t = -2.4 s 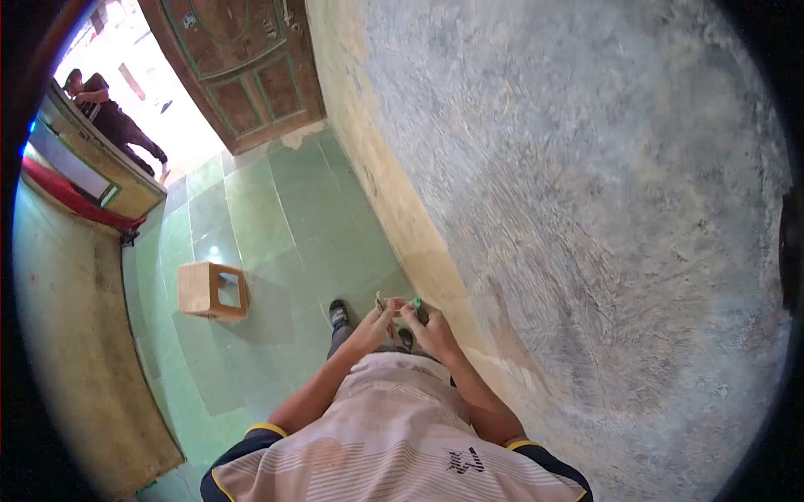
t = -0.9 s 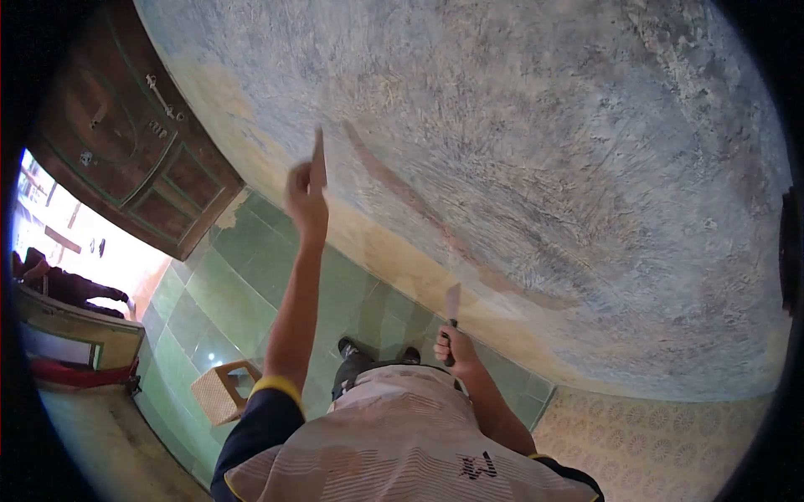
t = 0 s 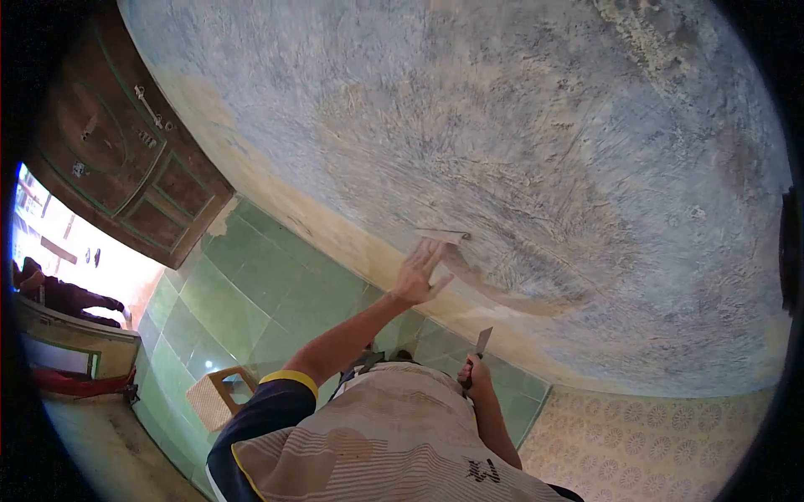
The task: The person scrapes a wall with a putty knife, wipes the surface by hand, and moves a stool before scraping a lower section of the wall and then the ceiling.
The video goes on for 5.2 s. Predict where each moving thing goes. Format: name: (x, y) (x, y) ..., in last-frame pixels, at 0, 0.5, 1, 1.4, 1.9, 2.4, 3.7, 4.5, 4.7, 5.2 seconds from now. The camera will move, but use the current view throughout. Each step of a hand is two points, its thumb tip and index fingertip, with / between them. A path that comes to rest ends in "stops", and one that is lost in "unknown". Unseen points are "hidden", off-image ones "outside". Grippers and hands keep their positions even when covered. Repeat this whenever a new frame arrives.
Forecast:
putty knife with green and black handle: (479, 355) (473, 365) (461, 370) (443, 419) (470, 423) (492, 437) (476, 362) (512, 303) (521, 312) (520, 312)
folded piece of sandpaper: (440, 236) (413, 211) (462, 233) (483, 240) (500, 242) (527, 238) (456, 267) hidden hidden hidden
left hand: (447, 274)/(444, 244) (416, 243)/(418, 216) (436, 253)/(452, 230) (467, 267)/(481, 243) (488, 277)/(500, 254) (518, 274)/(535, 253) (443, 265)/(453, 270) (514, 283)/(504, 286) (534, 306)/(520, 315) (528, 301)/(512, 315)
right hand: (469, 355)/(469, 362) (467, 361)/(464, 369) (454, 364)/(451, 372) (444, 412)/(438, 420) (472, 414)/(468, 421) (495, 431)/(491, 436) (473, 360)/(483, 356) (499, 317)/(515, 319) (501, 317)/(523, 319) (510, 324)/(529, 328)

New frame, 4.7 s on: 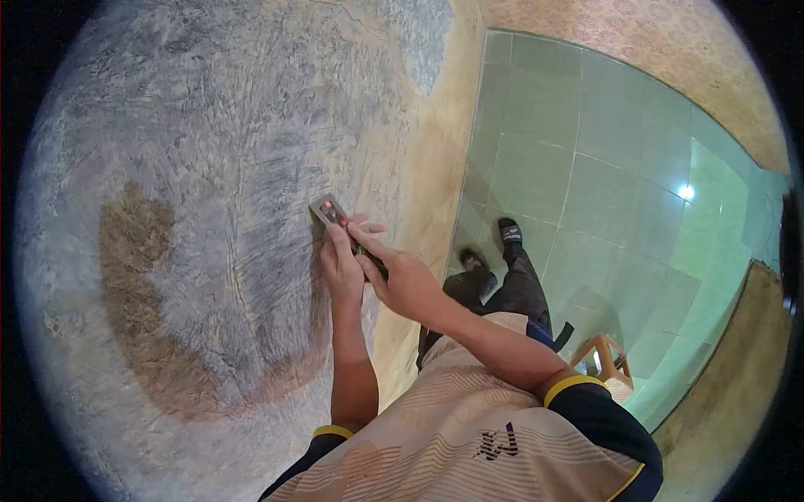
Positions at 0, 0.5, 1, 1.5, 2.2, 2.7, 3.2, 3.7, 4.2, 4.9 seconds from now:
putty knife with green and black handle: (348, 233) (351, 228) (353, 216) (351, 237) (350, 221) (356, 220) (351, 218) (355, 226) (358, 210) (357, 210)
left hand: (327, 227)/(361, 212) (332, 222)/(368, 216) (335, 216)/(362, 213) (330, 231)/(360, 224) (332, 214)/(361, 215) (338, 215)/(368, 215) (329, 213)/(361, 210) (331, 215)/(366, 214) stops
right hand: (363, 266)/(356, 226) (367, 249)/(363, 210) (368, 244)/(360, 207) (367, 263)/(357, 228) (365, 248)/(355, 215) (372, 246)/(363, 209) (367, 248)/(359, 213) (369, 249)/(359, 215) (375, 236)/(364, 202) (374, 242)/(363, 206)

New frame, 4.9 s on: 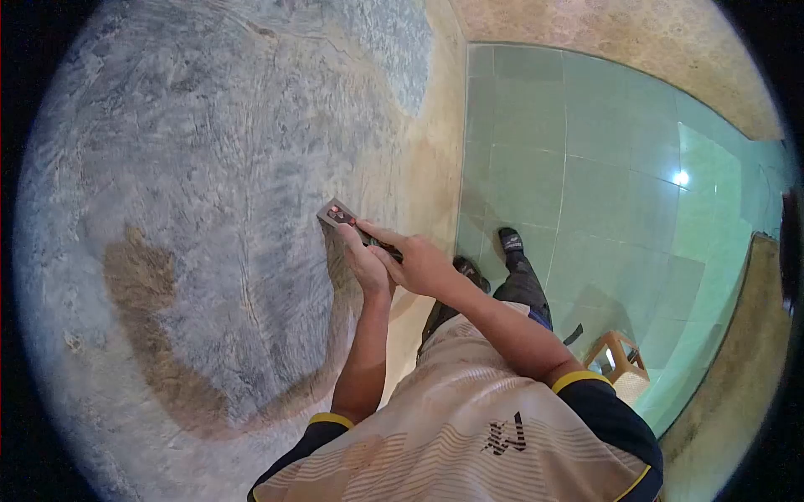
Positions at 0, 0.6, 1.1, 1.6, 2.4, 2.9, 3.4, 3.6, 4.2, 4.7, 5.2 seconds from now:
putty knife with green and black handle: (358, 230) (332, 268) (329, 268) (324, 277) (332, 276) (326, 263) (333, 272) (327, 249) (327, 270) (324, 251) (318, 228)
left hand: (339, 233)/(365, 224) (307, 263)/(324, 236) (306, 272)/(334, 251) (298, 271)/(314, 246) (301, 274)/(316, 242) (297, 258)/(319, 233) (309, 262)/(342, 245) (300, 243)/(322, 217) (296, 263)/(328, 237) (295, 245)/(326, 223) (294, 220)/(322, 200)
right hand: (376, 258)/(364, 226) (351, 290)/(334, 250) (350, 301)/(333, 263) (339, 306)/(321, 270) (347, 301)/(331, 265) (338, 291)/(320, 254) (349, 294)/(331, 258) (344, 281)/(328, 247) (336, 291)/(321, 254) (332, 277)/(317, 238) (327, 254)/(311, 212)

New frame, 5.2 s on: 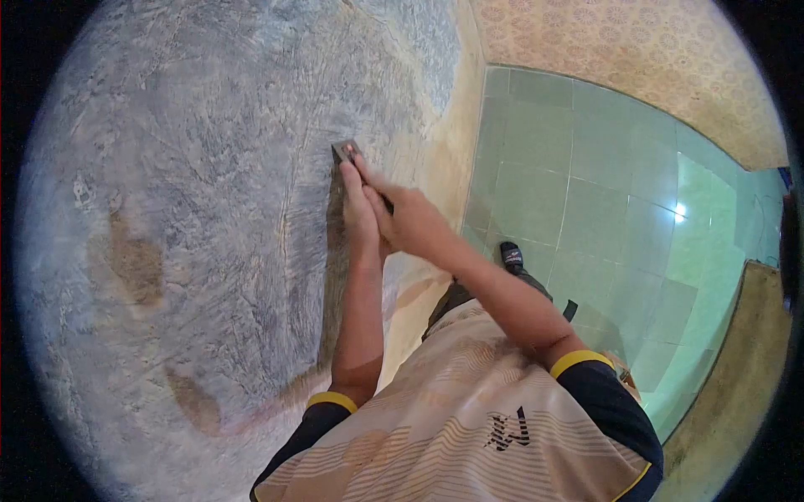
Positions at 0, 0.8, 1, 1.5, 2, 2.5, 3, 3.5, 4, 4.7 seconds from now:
putty knife with green and black handle: (362, 177) (377, 160) (370, 223) (377, 136) (363, 137) (440, 190) (462, 196) (498, 194) (517, 190) (502, 211)
folded piece of sandpaper: hidden hidden hidden hidden hidden (412, 240) (425, 253) (390, 195) (364, 108) (149, 45)
left hand: (341, 166)/(363, 160) (362, 145)/(389, 142) (348, 222)/(368, 202) (351, 140)/(371, 123) (342, 148)/(368, 129) (361, 184)/(389, 179) (432, 251)/(423, 238) (390, 205)/(390, 186) (366, 129)/(371, 109) (158, 118)/(120, 69)
right hand: (371, 197)/(362, 157) (386, 170)/(372, 148) (379, 238)/(365, 203) (373, 143)/(368, 109) (361, 148)/(363, 112) (426, 227)/(436, 178) (449, 224)/(449, 206) (488, 196)/(479, 196) (513, 187)/(499, 189) (507, 210)/(485, 211)

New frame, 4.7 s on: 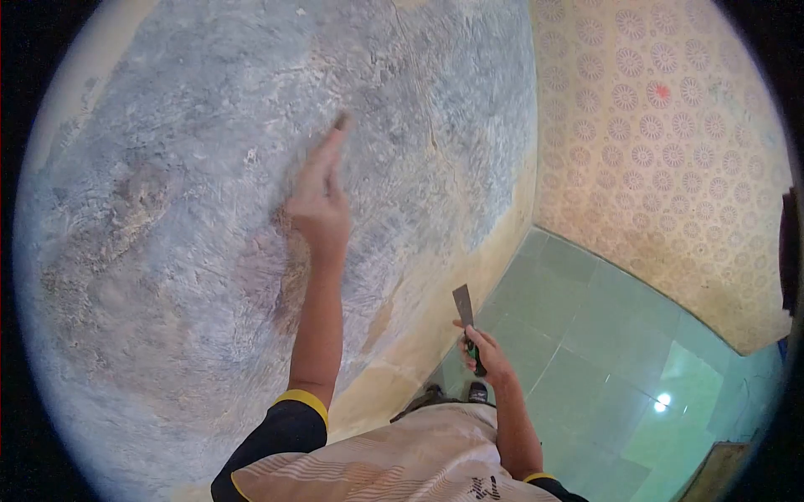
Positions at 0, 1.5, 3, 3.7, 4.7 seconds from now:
putty knife with green and black handle: (469, 329) (364, 387) outside outside outside
folded piece of sandpaper: (337, 133) (341, 429) outside outside outside
left hand: (322, 168)/(322, 134) (349, 431)/(359, 438) outside outside outside/(175, 501)
right hand: (472, 329)/(458, 326) (369, 389)/(359, 385) outside outside outside/(182, 498)

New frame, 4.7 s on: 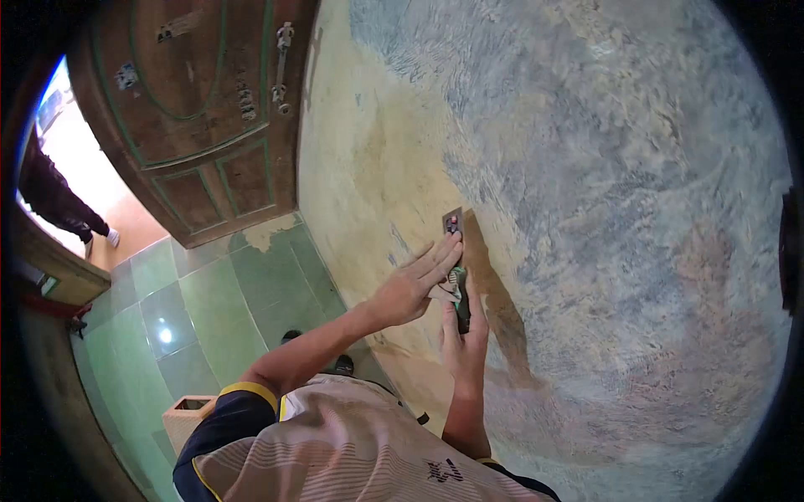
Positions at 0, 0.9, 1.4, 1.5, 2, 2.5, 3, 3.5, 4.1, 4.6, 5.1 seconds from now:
putty knife with green and black handle: (456, 267) (447, 196) (424, 173) (427, 190) (443, 201) (439, 205) (442, 205) (448, 211) (446, 212) (442, 196) (423, 202)
folded piece of sandpaper: (442, 292) (427, 221) (407, 194) (408, 202) (425, 217) (427, 217) (429, 215) (428, 221) (423, 222) (424, 210) (414, 201)
left hand: (429, 287)/(461, 246) (420, 226)/(450, 180) (399, 196)/(427, 151) (398, 204)/(427, 159) (420, 216)/(444, 163) (421, 220)/(441, 163) (418, 212)/(446, 164) (421, 217)/(454, 169) (411, 220)/(451, 174) (412, 208)/(443, 161) (408, 207)/(436, 159)
right hand: (449, 304)/(467, 273) (438, 226)/(465, 200) (410, 195)/(438, 169) (409, 215)/(438, 189) (429, 224)/(457, 204) (427, 226)/(448, 208) (430, 229)/(450, 214) (439, 236)/(456, 219) (432, 242)/(450, 224) (435, 217)/(450, 204) (403, 223)/(430, 212)

